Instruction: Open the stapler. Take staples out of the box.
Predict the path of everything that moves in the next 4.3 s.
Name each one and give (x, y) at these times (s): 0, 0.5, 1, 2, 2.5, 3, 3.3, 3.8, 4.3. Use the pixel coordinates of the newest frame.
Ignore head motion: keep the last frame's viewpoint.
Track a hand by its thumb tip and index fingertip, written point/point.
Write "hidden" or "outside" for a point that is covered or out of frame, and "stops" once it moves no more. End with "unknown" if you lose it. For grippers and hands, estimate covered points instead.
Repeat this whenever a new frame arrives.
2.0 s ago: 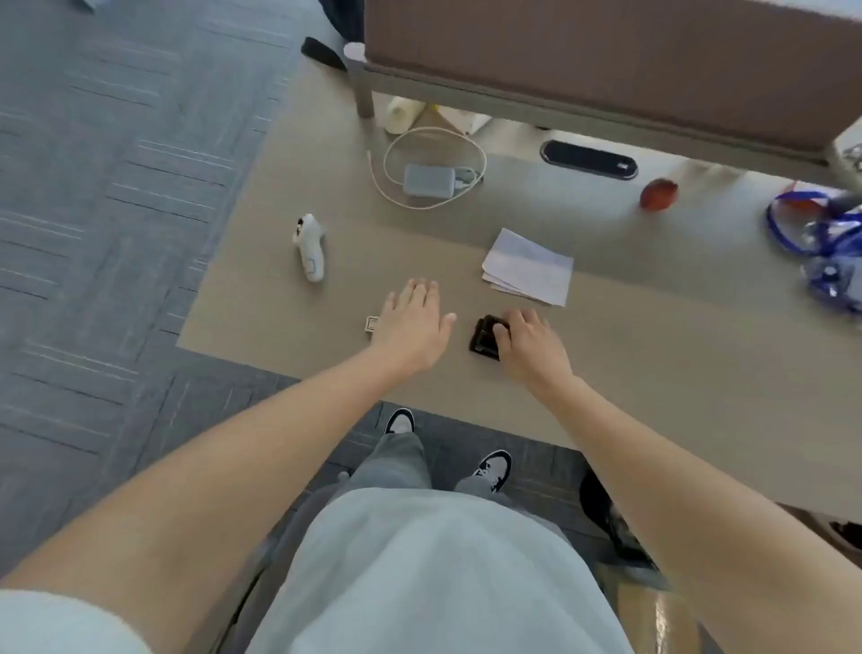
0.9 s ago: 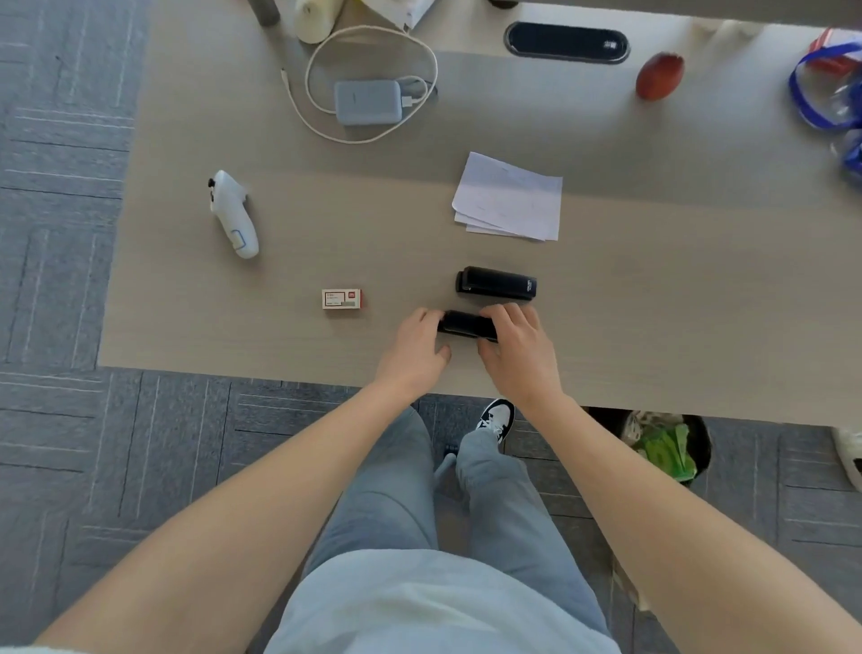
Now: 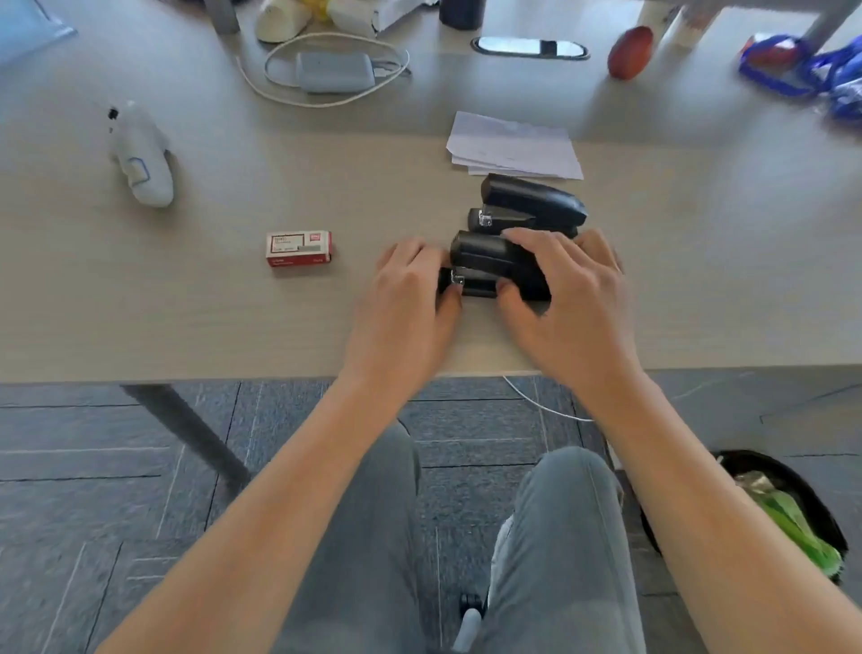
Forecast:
black stapler: (494, 267) (489, 264) (522, 270) (569, 271) stops
red and white staple box: (299, 248) (299, 248) (299, 248) (299, 248) (300, 245) (314, 257) (333, 260) stops
left hand: (449, 287)/(448, 275) (449, 282)/(450, 276) (453, 279)/(451, 263) (346, 267)/(358, 254) (272, 226)/(258, 219) (293, 248)/(287, 218) (319, 274)/(324, 241) stops
right hand: (508, 282)/(512, 237) (480, 272)/(485, 230) (558, 216)/(557, 207) (441, 231)/(449, 255) (312, 254)/(317, 228) (346, 269)/(334, 231) (355, 270)/(348, 233) (347, 243)/(360, 250) (346, 239)/(356, 247)

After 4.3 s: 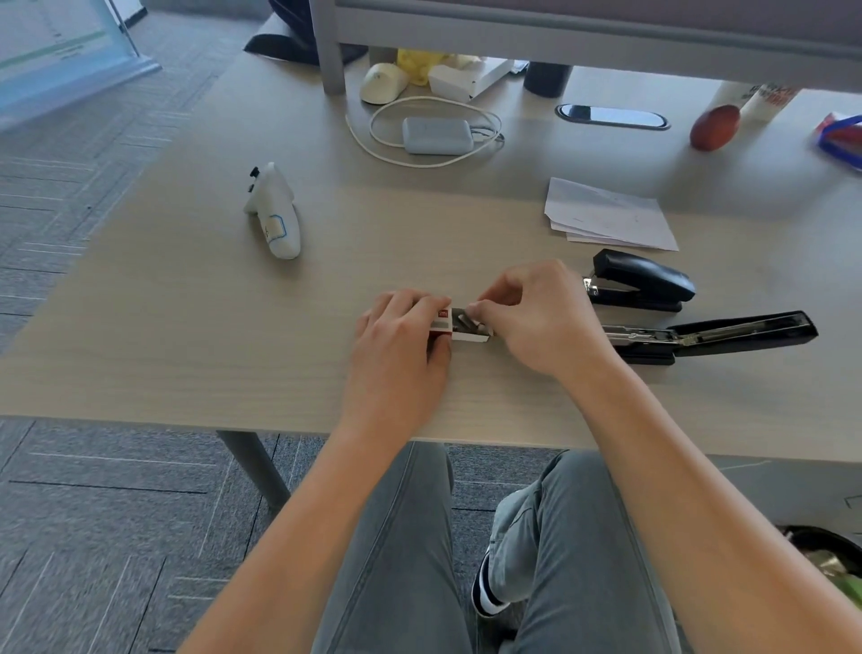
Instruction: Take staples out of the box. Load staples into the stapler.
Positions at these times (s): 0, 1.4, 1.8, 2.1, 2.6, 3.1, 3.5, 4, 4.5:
black stapler: (660, 342) (610, 337) stops
strip of staples: (471, 314) (690, 322) (676, 332) stops
left hand: (440, 333)/(444, 301) (614, 380)/(580, 315) (608, 383)/(576, 318) stops
right hand: (469, 305)/(478, 313) (701, 322)/(699, 315) (687, 322)/(677, 324) (683, 318)/(672, 323) (681, 318)/(677, 331) (693, 318)/(684, 334) (697, 315)/(681, 329) stops

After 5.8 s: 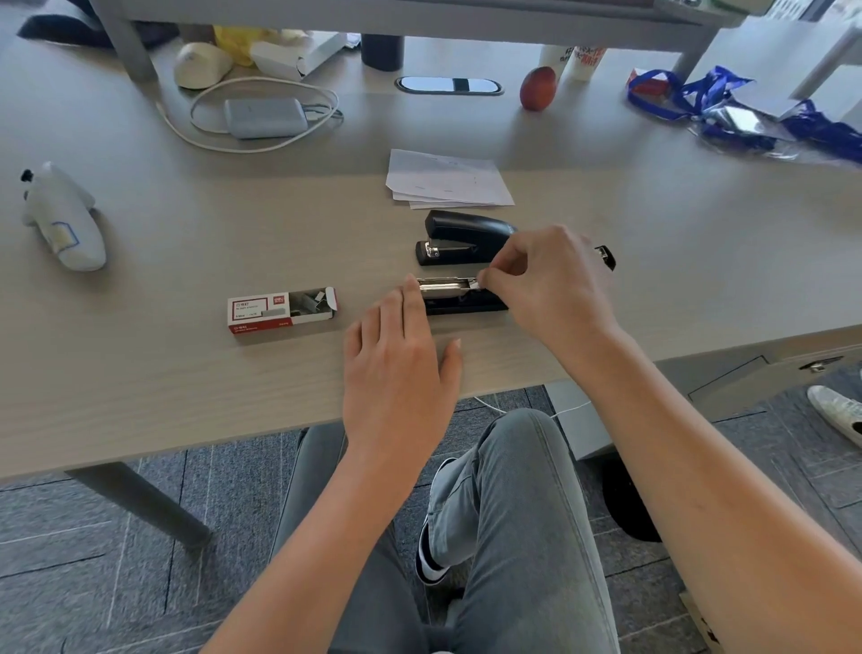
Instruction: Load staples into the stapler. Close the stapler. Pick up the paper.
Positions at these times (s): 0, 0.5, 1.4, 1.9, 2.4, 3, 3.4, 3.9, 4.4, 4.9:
black stapler: (461, 294) (457, 295) (493, 287) (461, 280) (473, 288) (518, 268) (518, 267) (519, 268) (529, 267) (594, 277)
white sheet of paper: (448, 178) (448, 178) (448, 178) (448, 178) (448, 178) (448, 178) (477, 178) (471, 181) (491, 117) (550, 150)
left hand: (449, 340)/(399, 288) (442, 343)/(397, 294) (442, 341)/(421, 282) (451, 339)/(395, 252) (450, 335)/(420, 251) (454, 180)/(472, 165) (454, 182)/(447, 189) (428, 189)/(438, 196) (449, 109)/(459, 125) (503, 118)/(529, 111)
right hand: (485, 268)/(493, 276) (490, 270)/(461, 277) (556, 282)/(564, 287) (470, 289)/(470, 254) (477, 307)/(477, 267) (523, 291)/(530, 276) (527, 290)/(531, 274) (522, 292)/(531, 275) (532, 295)/(538, 259) (615, 241)/(571, 261)

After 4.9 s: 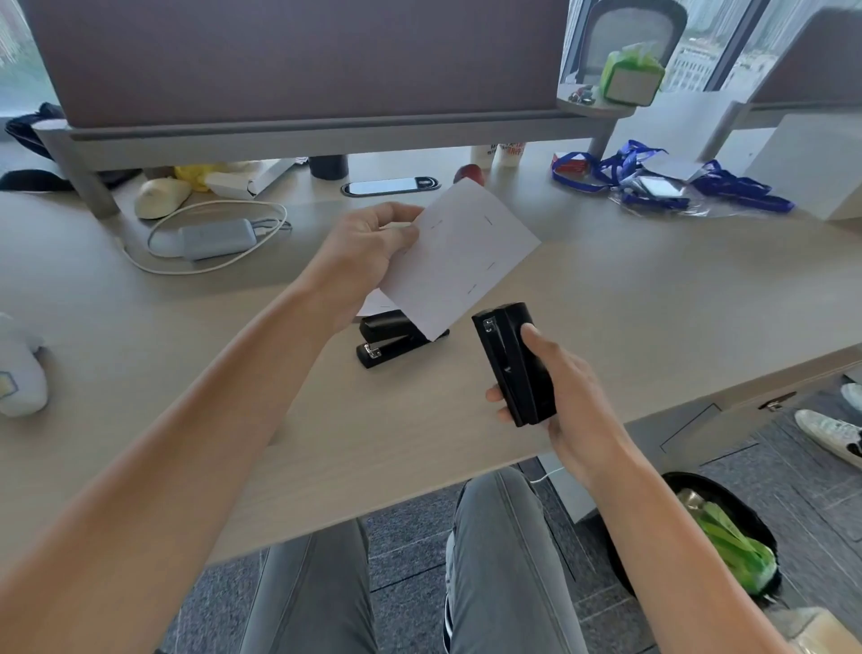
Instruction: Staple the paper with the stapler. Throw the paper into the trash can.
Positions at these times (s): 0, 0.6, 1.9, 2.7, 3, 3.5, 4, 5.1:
black stapler: (513, 364) (517, 387) (515, 381) (484, 399) (459, 390) (443, 384) (432, 373) (432, 373)
white sheet of paper: (455, 256) (438, 317) (444, 323) (393, 343) (359, 318) (383, 321) (477, 347) (723, 433)
left hand: (410, 234)/(431, 225) (410, 277)/(436, 272) (401, 306)/(407, 312) (365, 378)/(379, 361) (324, 355)/(331, 339) (341, 352)/(344, 339) (388, 318)/(424, 331) (626, 379)/(645, 401)
right hand: (525, 331)/(493, 350) (526, 337)/(487, 370) (529, 331)/(490, 367) (479, 352)/(453, 400) (445, 420)/(463, 399) (440, 382)/(446, 336) (552, 334)/(544, 351) (859, 433)/(795, 450)

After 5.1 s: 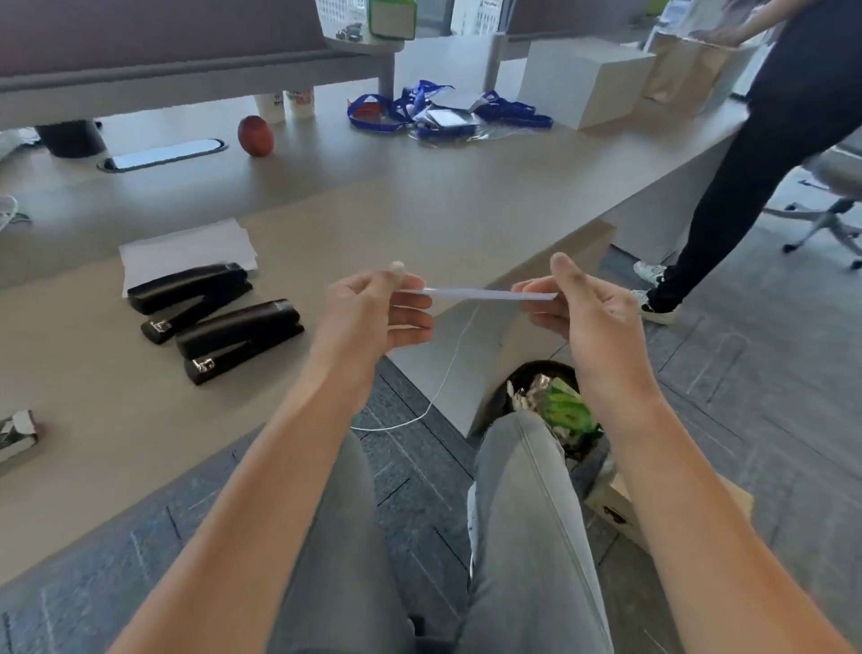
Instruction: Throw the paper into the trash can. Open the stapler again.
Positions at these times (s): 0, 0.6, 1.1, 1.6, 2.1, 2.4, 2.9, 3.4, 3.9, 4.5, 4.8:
black stapler: (240, 340) (240, 340) (240, 340) (240, 340) (240, 340) (240, 340) (240, 340) (241, 332) (206, 336) (249, 280) (226, 286)
black stapler: (189, 298) (189, 298) (189, 298) (189, 298) (189, 298) (189, 298) (189, 298) (194, 289) (240, 286) (318, 302) (274, 323)
white sheet of paper: (478, 294) (606, 374) (596, 382) (546, 398) stops
left hand: (395, 271)/(418, 287) (576, 362)/(584, 356) (546, 417)/(522, 399) (541, 427)/(514, 424) (532, 437)/(511, 420) (491, 395)/(459, 375) (300, 362)/(277, 345) (174, 369)/(185, 311) (144, 366)/(162, 313) (214, 297)/(222, 255) (188, 364)/(184, 333)
right hand: (554, 261)/(524, 289) (664, 403)/(661, 405) (616, 410)/(623, 409) (580, 420)/(578, 424) (574, 391)/(569, 395) (516, 344)/(512, 342) (320, 325)/(302, 296) (251, 280)/(232, 260) (263, 284)/(229, 266) (343, 298)/(312, 277) (297, 316)/(262, 295)

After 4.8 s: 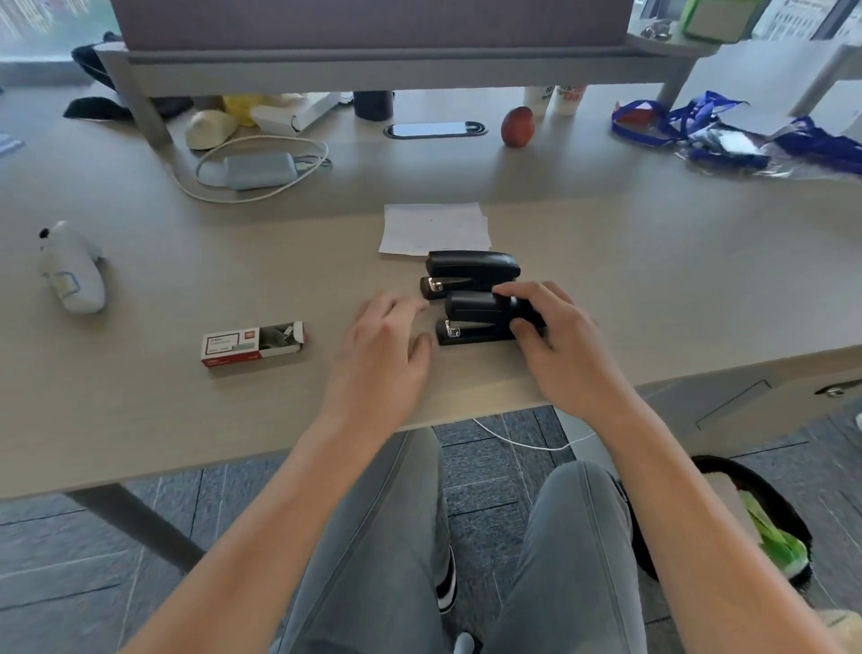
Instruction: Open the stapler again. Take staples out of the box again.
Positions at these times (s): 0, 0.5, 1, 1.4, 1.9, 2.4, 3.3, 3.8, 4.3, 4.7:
black stapler: (486, 317) (407, 339) (419, 328) (442, 335) (456, 330) (507, 321) stops
red and white staple box: (252, 344) (252, 344) (252, 344) (252, 344) (252, 344) (252, 344) (250, 340) (241, 343) (233, 344) (242, 347)
strip of staples: hidden hidden hidden hidden hidden hidden hidden hidden (281, 292) (346, 278)
left hand: (418, 333)/(423, 303) (359, 369)/(355, 366) (359, 367)/(359, 354) (358, 366)/(357, 349) (359, 366)/(354, 346) (292, 371)/(296, 351) (260, 369)/(245, 328) (261, 368)/(242, 324) (260, 368)/(232, 314) (278, 374)/(260, 327)
right hand: (520, 323)/(497, 292) (414, 346)/(410, 304) (409, 329)/(414, 294) (463, 300)/(464, 284) (514, 313)/(491, 352) (373, 328)/(376, 344) (263, 329)/(278, 327) (270, 334)/(279, 334) (286, 283)/(293, 288) (355, 274)/(342, 270)

